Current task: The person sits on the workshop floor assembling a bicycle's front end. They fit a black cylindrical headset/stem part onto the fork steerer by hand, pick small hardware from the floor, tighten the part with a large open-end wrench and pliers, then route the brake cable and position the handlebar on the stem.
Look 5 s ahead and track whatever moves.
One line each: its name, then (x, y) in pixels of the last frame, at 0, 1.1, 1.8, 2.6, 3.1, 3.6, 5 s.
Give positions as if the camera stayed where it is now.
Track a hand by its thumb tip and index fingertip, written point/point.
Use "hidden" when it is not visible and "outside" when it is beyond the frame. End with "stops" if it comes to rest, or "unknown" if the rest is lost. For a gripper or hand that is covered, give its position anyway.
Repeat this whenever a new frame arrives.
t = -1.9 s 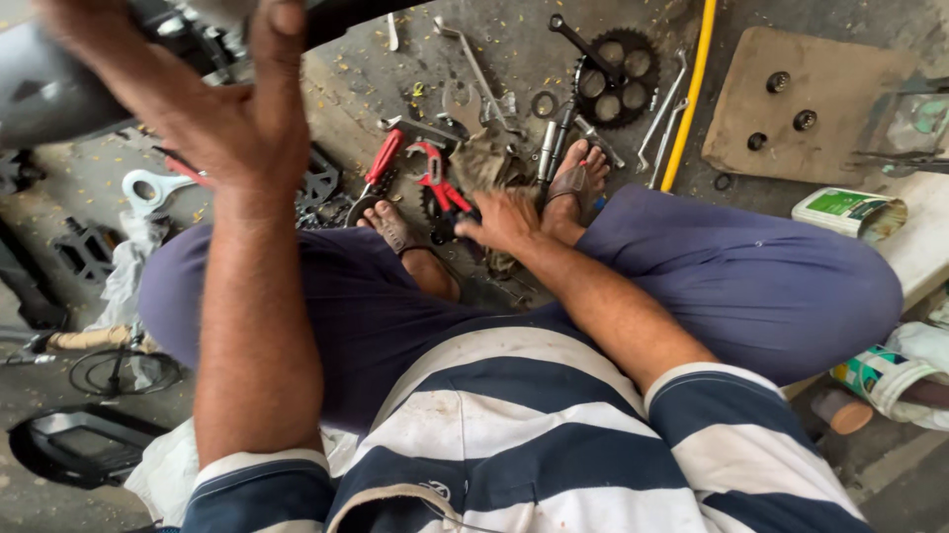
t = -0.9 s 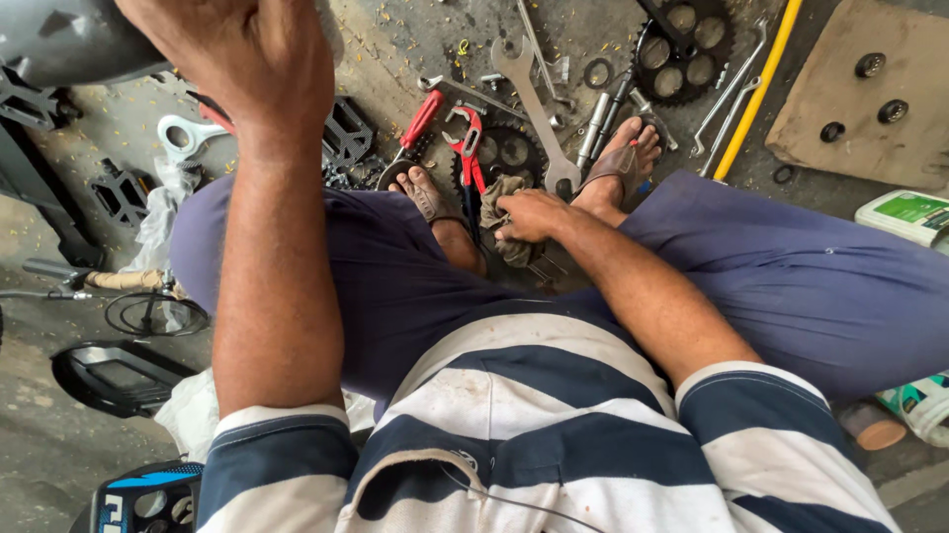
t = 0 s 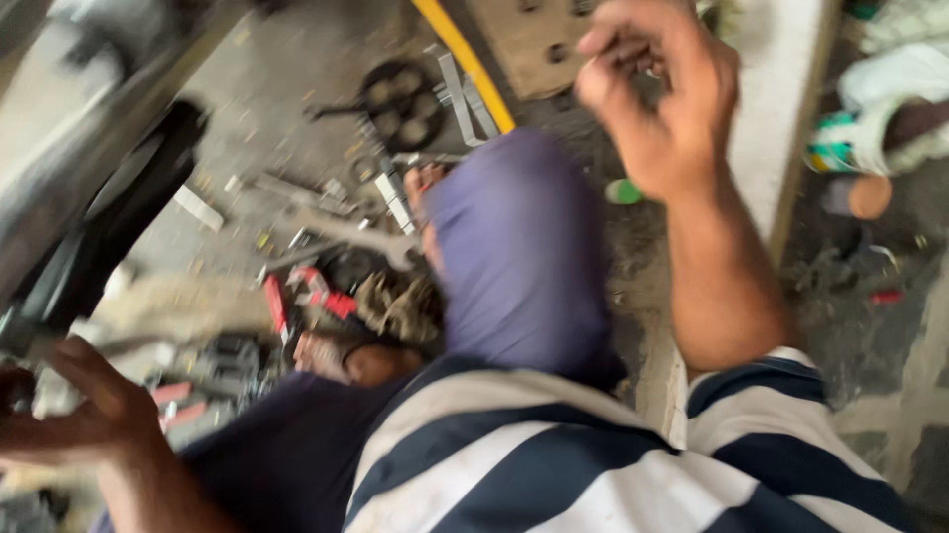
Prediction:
black threaded headset nut: (564, 99) (557, 49) (528, 27) (278, 229) (302, 208) (314, 234) outside
left hand: (59, 355)/outside (317, 319)/(296, 307) (363, 247)/(335, 226) (292, 308)/(227, 281) outside outside outside
right hand: (604, 80)/(615, 47) (558, 55)/(566, 51) (516, 34)/(518, 19) (319, 225)/(286, 213) (321, 220)/(296, 180) (331, 237)/(303, 216) outside

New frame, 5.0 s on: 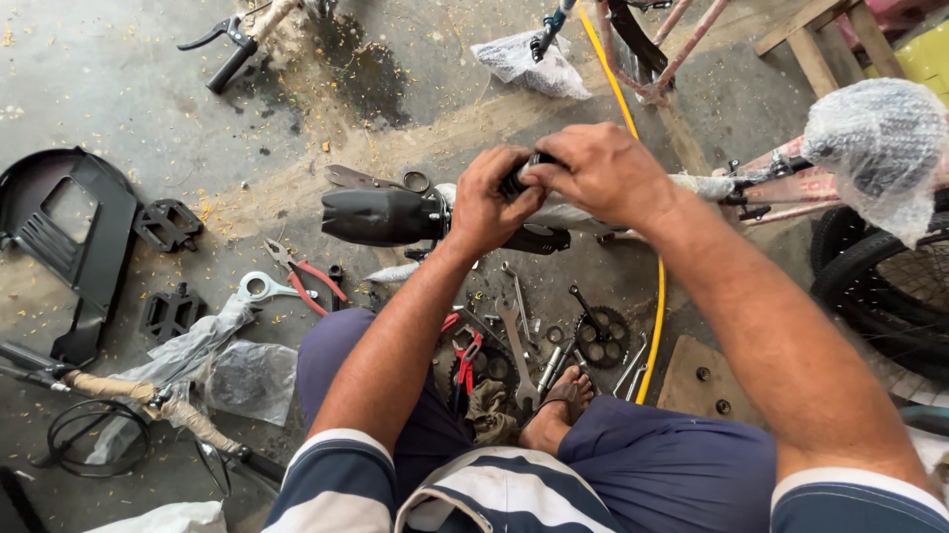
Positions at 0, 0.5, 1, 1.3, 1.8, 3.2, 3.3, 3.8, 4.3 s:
right hand: (528, 179)/(540, 154) (539, 189)/(529, 151) (530, 184)/(521, 149) (528, 187)/(529, 149) (530, 170)/(538, 140) (534, 186)/(520, 153) stops

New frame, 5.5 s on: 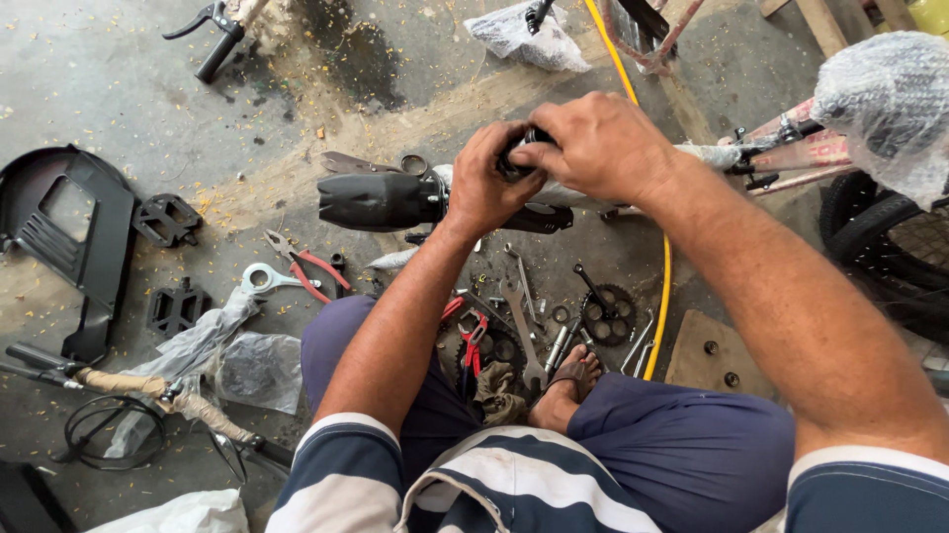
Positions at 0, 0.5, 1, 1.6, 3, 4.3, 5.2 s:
left hand: (541, 171)/(528, 128) (540, 173)/(526, 129) (543, 172)/(526, 130) (539, 168)/(526, 128) (534, 172)/(525, 129) (552, 150)/(525, 117) (547, 168)/(535, 104)
right hand: (520, 158)/(532, 125) (522, 160)/(554, 136) (531, 166)/(527, 120) (522, 156)/(541, 134) (514, 150)/(546, 138) (542, 134)/(538, 134) (544, 132)/(540, 138)

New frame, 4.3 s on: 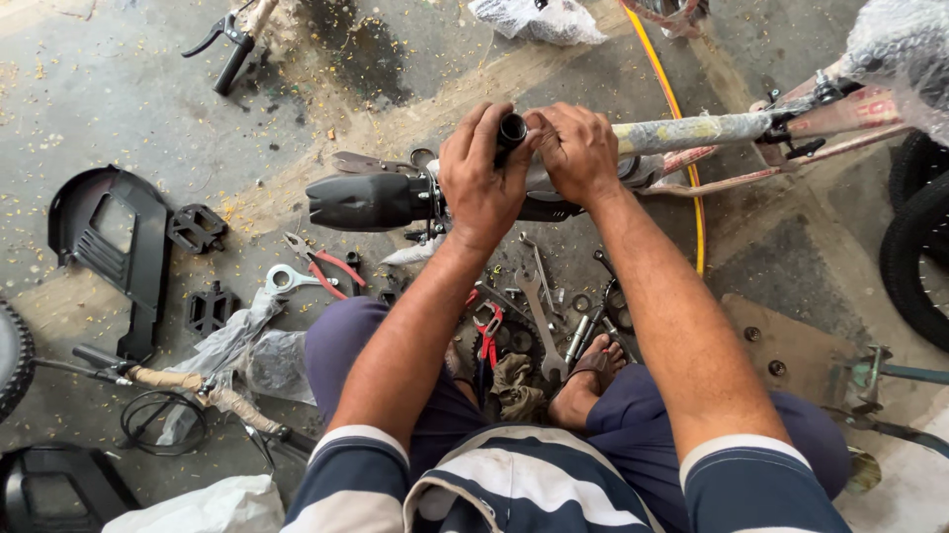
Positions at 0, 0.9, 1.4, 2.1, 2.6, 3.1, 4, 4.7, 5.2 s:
left hand: (535, 135)/(501, 103) (527, 156)/(513, 87) (541, 142)/(526, 86) (536, 142)/(515, 85) (537, 151)/(513, 135) (533, 153)/(510, 128) (540, 153)/(514, 115) unknown
right hand: (528, 118)/(531, 117) (531, 116)/(534, 121) (530, 124)/(533, 118) (534, 120)/(534, 120) (541, 112)/(545, 94) (475, 116)/(532, 118) (526, 158)/(503, 102) (545, 190)/(568, 183) (531, 320)/(542, 306)

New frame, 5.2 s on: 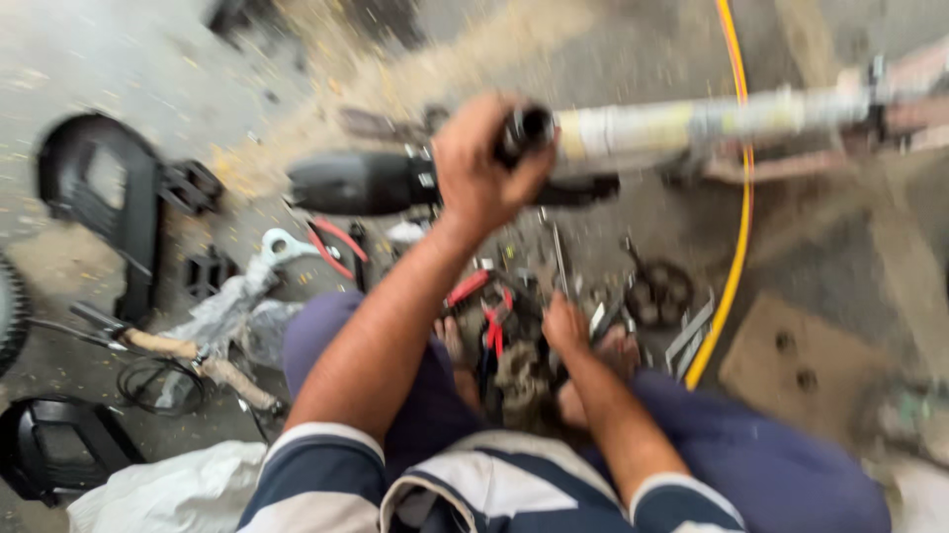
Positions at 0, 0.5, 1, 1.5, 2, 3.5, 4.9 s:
black threaded headset nut: (531, 124) (531, 124) (531, 124) (531, 124) (531, 124) (496, 150) (531, 111)
large silver open-end wrench: (549, 293) (611, 284) (656, 77) (593, 59) (647, 74) (494, 328) (614, 217)
left hand: (549, 137)/(527, 112) (556, 129)/(534, 110) (558, 128)/(539, 111) (561, 130)/(537, 114) (563, 128)/(539, 111) (546, 124)/(533, 105) (552, 110)/(537, 88)
right hand: (541, 306)/(555, 292) (603, 276)/(611, 261) (667, 107)/(676, 37) (623, 86)/(605, 33) (626, 78)/(630, 25) (520, 284)/(519, 268) (707, 196)/(668, 193)

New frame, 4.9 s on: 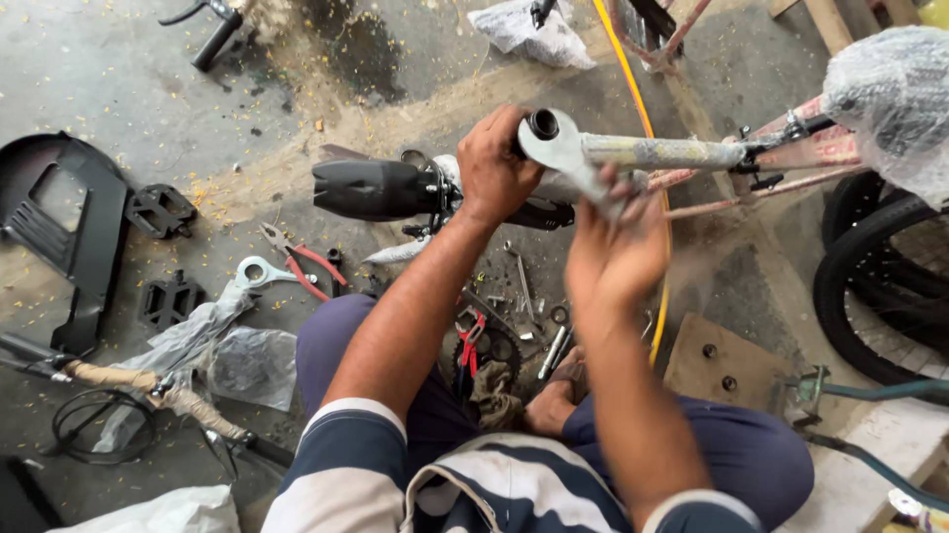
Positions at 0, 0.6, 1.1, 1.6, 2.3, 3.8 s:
black threaded headset nut: (543, 126) (548, 145) (539, 123) hidden hidden hidden
large silver open-end wrench: (608, 200) (549, 65) (568, 238) hidden hidden hidden
left hand: (542, 136)/(533, 119) (550, 159)/(530, 143) (538, 143)/(526, 128) (550, 151)/(529, 134) (544, 162)/(530, 145) (549, 141)/(529, 124)
right hand: (663, 195)/(635, 194) outside (585, 259)/(575, 243) unknown

